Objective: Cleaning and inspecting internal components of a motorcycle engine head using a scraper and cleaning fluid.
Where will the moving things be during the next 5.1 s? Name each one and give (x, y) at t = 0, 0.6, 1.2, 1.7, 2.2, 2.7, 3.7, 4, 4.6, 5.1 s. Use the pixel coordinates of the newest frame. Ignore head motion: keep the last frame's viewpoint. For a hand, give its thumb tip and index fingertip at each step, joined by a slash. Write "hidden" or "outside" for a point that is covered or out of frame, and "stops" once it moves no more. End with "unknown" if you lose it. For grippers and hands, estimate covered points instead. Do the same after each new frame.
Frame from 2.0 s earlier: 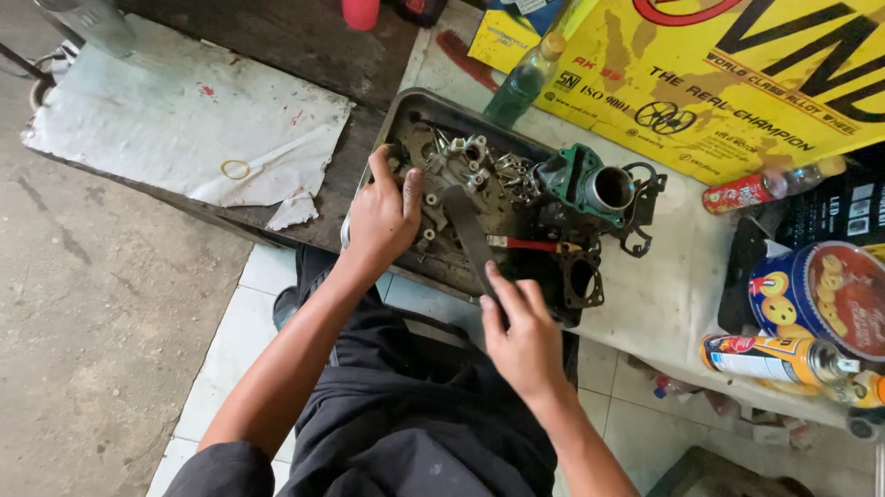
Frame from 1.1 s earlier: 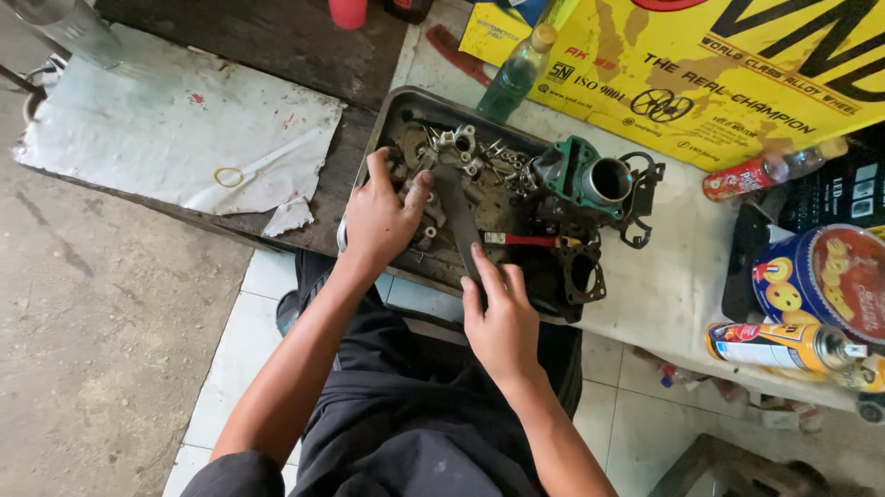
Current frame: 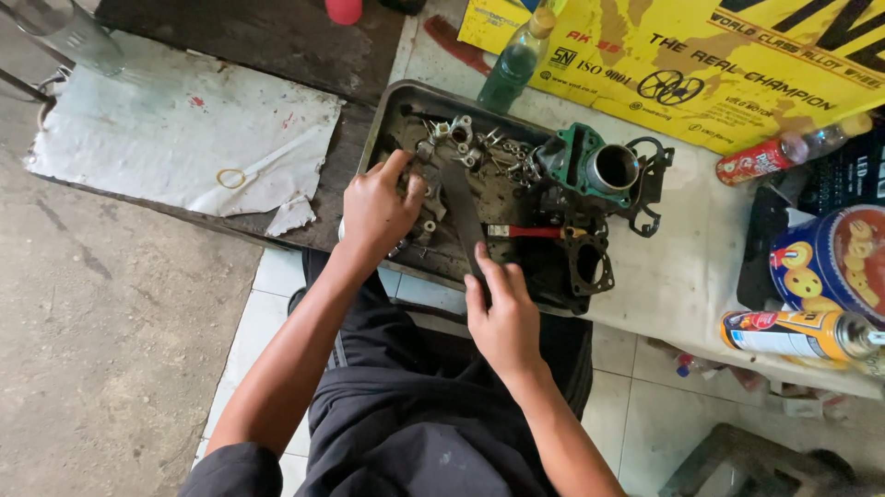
dark flat metal file: (466, 224) (470, 245) (503, 246) (462, 256) (460, 257) (459, 252) (452, 264) (454, 260) (464, 255) (451, 215)
grey metal engine cylinder head: (433, 173) (435, 170) (436, 173) (448, 164) (455, 158) (446, 167) (449, 162) (443, 170) (426, 171) (424, 167)
left hand: (415, 180)/(411, 161) (413, 178)/(408, 163) (417, 170)/(407, 143) (450, 188)/(449, 172) (444, 160)/(445, 162) (427, 179)/(416, 166) (457, 155)/(451, 161) (408, 143)/(390, 131) (392, 132)/(390, 139) (389, 135)/(394, 137)
right hand: (466, 279)/(474, 247) (475, 300)/(480, 268) (497, 295)/(510, 263) (461, 300)/(468, 276) (455, 302)/(466, 269) (457, 301)/(466, 267) (447, 305)/(457, 269) (450, 305)/(459, 268) (467, 313)/(482, 276) (452, 272)/(461, 241)

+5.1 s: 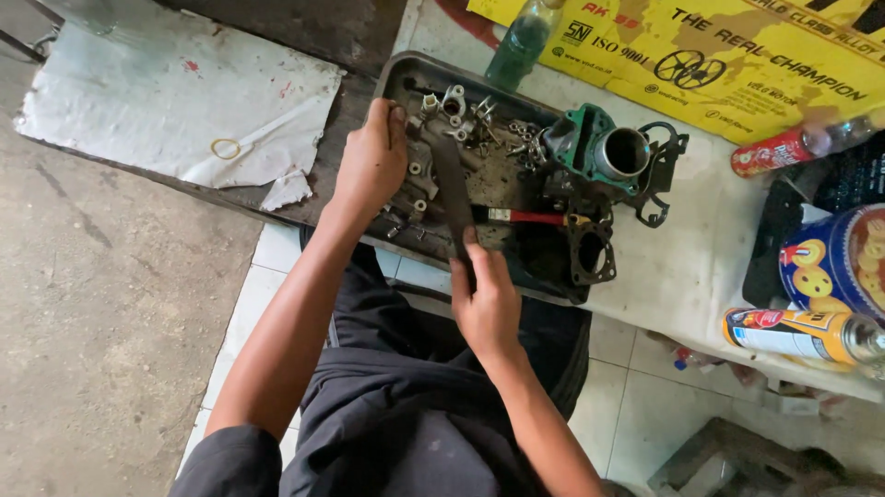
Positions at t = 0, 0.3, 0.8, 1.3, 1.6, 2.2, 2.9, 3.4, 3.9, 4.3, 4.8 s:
dark flat metal file: (455, 202) (455, 206) (456, 218) (458, 208) (461, 211) (449, 176) (447, 162) (441, 146) (446, 144) (454, 139) (453, 163)
left hand: (392, 114)/(397, 116) (407, 115)/(404, 116) (413, 126)/(403, 104) (415, 123)/(403, 115) (417, 125)/(408, 112) (402, 111)/(403, 108) (398, 128)/(392, 99) (397, 128)/(389, 109) (408, 147)/(398, 133) (413, 152)/(409, 139) (410, 158)/(396, 120)
right hand: (454, 260)/(465, 229) (456, 263)/(465, 234) (458, 275)/(466, 247) (460, 266)/(467, 239) (463, 266)/(470, 240) (443, 242)/(456, 208) (451, 216)/(455, 188) (463, 208)/(454, 178) (457, 197)/(453, 177) (460, 191)/(458, 174) (462, 209)/(459, 190)

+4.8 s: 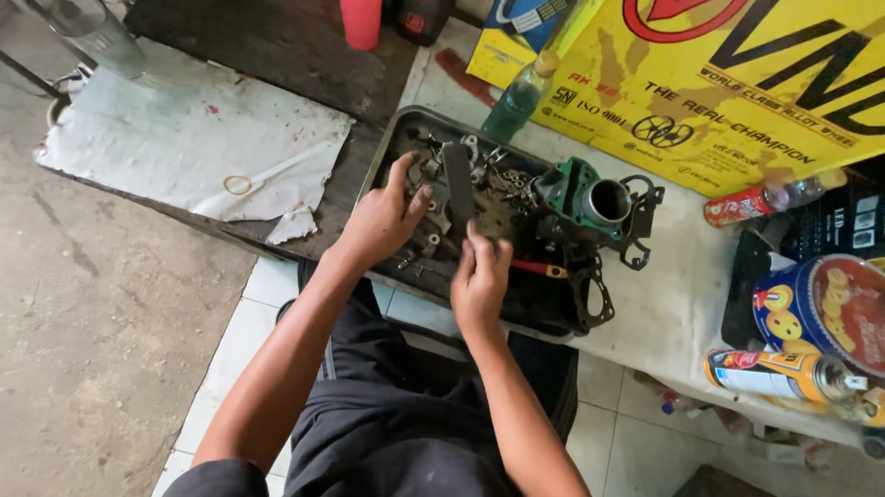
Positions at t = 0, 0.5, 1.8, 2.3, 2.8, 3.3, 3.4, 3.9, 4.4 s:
dark flat metal file: (460, 200) (461, 187) (479, 171) (451, 171) (459, 176) (455, 175) (451, 175) (446, 179) (436, 185)
left hand: (423, 193)/(411, 160) (427, 191)/(409, 156) (424, 184)/(401, 147) (430, 205)/(380, 152) (439, 238)/(383, 160) (438, 240)/(389, 155) (435, 238)/(388, 156) (432, 241)/(383, 156) (433, 237)/(375, 153)
right hand: (467, 242)/(465, 224) (470, 229)/(467, 224) (472, 211)/(496, 180) (454, 213)/(470, 186) (454, 220)/(473, 191) (450, 219)/(467, 189) (445, 218)/(463, 188) (450, 221)/(462, 190) (448, 232)/(455, 200)

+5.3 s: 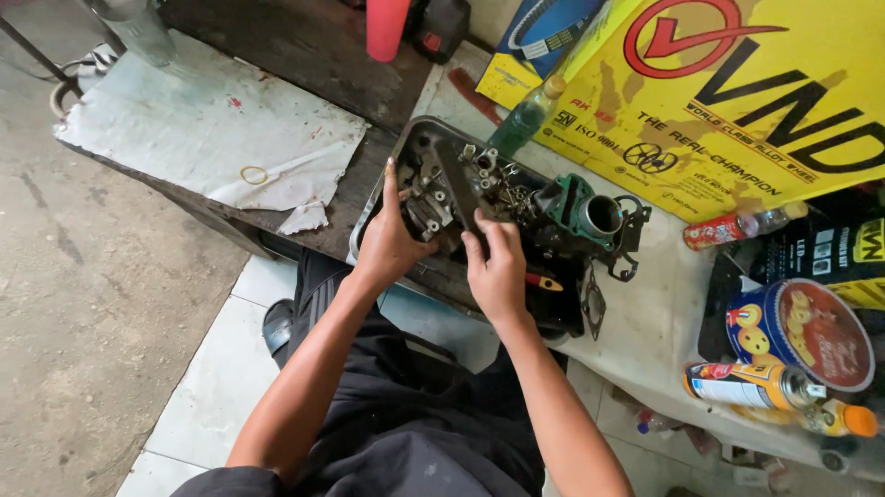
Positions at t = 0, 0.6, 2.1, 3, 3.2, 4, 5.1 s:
dark flat metal file: (460, 193) (463, 188) (458, 190) (464, 234) (457, 194) (453, 190) (462, 197)
right hand: (464, 232)/(473, 220) (459, 226)/(469, 219) (455, 229)/(462, 223) (460, 271)/(467, 263) (456, 232)/(464, 222) (454, 233)/(461, 223) (456, 240)/(465, 231)

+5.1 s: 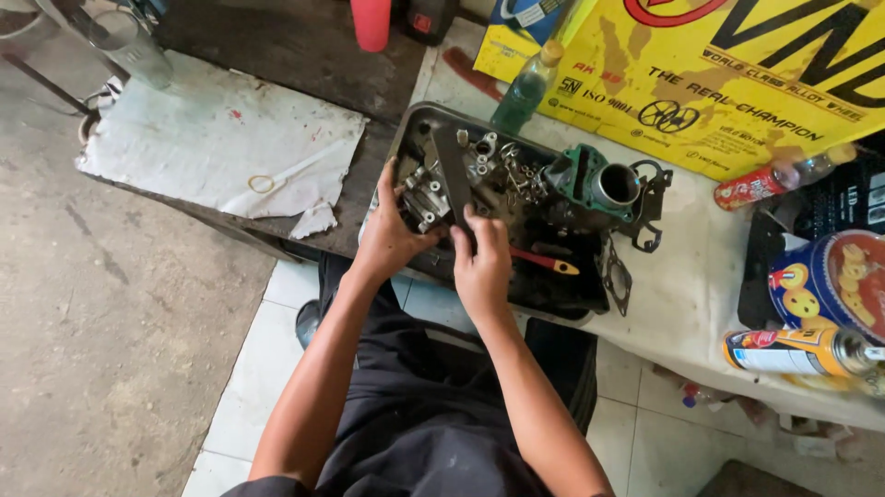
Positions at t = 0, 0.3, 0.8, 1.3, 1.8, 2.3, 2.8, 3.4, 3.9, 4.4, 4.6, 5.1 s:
dark flat metal file: (455, 182) (513, 197) (504, 114) (507, 102) (511, 101) (507, 101) (514, 107) (478, 189) (426, 182) (435, 174) (441, 198) (440, 183)
grey metal engine cylinder head: (444, 181) (450, 180) (452, 196) (464, 188) (461, 191) (462, 190) (453, 187) (439, 196) (434, 192) (442, 191) (441, 189) (448, 199)
left hand: (441, 236)/(390, 162) (441, 230)/(381, 153) (446, 223)/(386, 150) (447, 193)/(443, 134) (427, 166)/(419, 126) (444, 192)/(452, 145) (455, 237)/(397, 157) (439, 225)/(396, 186) (429, 216)/(391, 190) (441, 234)/(404, 185) (438, 226)/(402, 187) (446, 241)/(412, 192)
right hand: (454, 227)/(462, 217) (499, 245)/(517, 231) (485, 170)/(507, 145) (491, 165)/(512, 144) (489, 161)/(513, 137) (486, 158)/(511, 136) (483, 153)/(515, 134) (469, 241)/(493, 203) (446, 238)/(442, 191) (452, 227)/(452, 214) (455, 251)/(456, 239) (449, 240)/(450, 229)

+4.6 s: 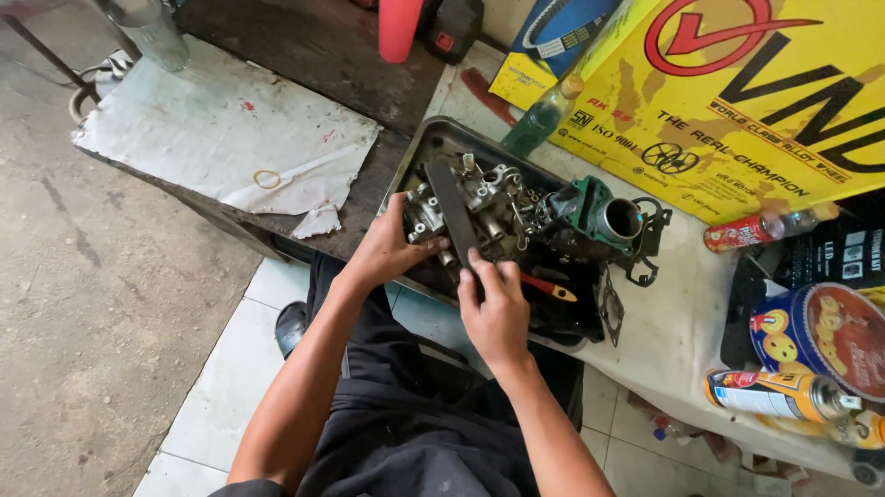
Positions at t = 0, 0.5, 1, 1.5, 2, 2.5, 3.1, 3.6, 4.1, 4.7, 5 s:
dark flat metal file: (455, 218) (455, 203) (465, 229) (463, 200) (466, 225) (470, 231) (469, 224) (472, 240) (473, 205) (476, 246) (476, 248)
grey metal engine cylinder head: (454, 208) (460, 219) (468, 218) (466, 214) (462, 215) (468, 215) (469, 215) (469, 221) stops
left hand: (448, 245)/(414, 202) (455, 261)/(423, 208) stops
right hand: (464, 272)/(466, 260) (458, 260)/(461, 250) (467, 283)/(472, 273) (467, 255)/(468, 248) (470, 280)/(474, 271) (480, 282)/(481, 274) (474, 279)/(477, 268) (472, 292)/(474, 280) (474, 259)/(475, 250) (481, 301)/(482, 285) (479, 302)/(481, 287)

